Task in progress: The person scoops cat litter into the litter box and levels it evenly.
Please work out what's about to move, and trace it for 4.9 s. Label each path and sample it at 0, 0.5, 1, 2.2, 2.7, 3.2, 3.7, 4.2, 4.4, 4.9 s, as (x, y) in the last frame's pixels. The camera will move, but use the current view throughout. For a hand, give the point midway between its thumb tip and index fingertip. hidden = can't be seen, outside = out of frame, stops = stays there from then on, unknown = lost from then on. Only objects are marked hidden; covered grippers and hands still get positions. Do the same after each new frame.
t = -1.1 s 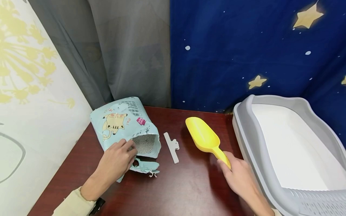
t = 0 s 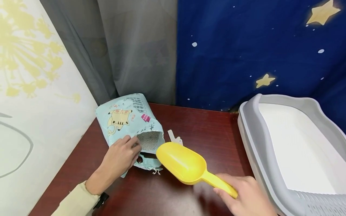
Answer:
yellow plastic scoop: (194, 169) (175, 163) (172, 158) (167, 153) (165, 152) (163, 151) (162, 148) stops
right hand: (210, 186) (193, 179) (187, 168) (180, 152) (178, 156) (174, 161) stops

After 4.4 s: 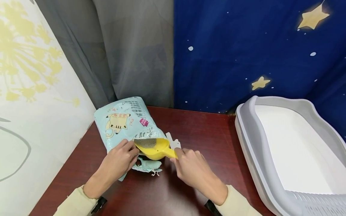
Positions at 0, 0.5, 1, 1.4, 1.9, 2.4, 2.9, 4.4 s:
yellow plastic scoop: (159, 149) (159, 150) (162, 153) (161, 155) (163, 158) (164, 159) (168, 164) (191, 178)
right hand: (172, 160) (172, 162) (178, 169) (174, 174) (177, 181) (179, 182) (184, 186) (210, 204)

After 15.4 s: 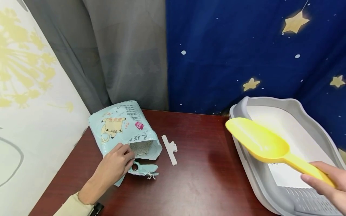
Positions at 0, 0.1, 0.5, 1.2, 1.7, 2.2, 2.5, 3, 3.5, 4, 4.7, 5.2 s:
yellow plastic scoop: hidden (264, 150) (230, 156) (192, 170) (175, 165) (170, 161) (167, 158) (161, 155) (157, 153) (155, 152) (155, 155) (155, 155)

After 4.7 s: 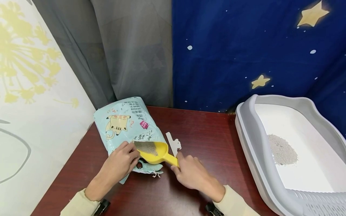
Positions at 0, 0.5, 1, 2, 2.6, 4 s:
yellow plastic scoop: (159, 154) (160, 154) (165, 160) (168, 161) (175, 167) (198, 174)
right hand: (172, 167) (174, 170) (182, 177) (186, 180) (192, 188) (219, 198)

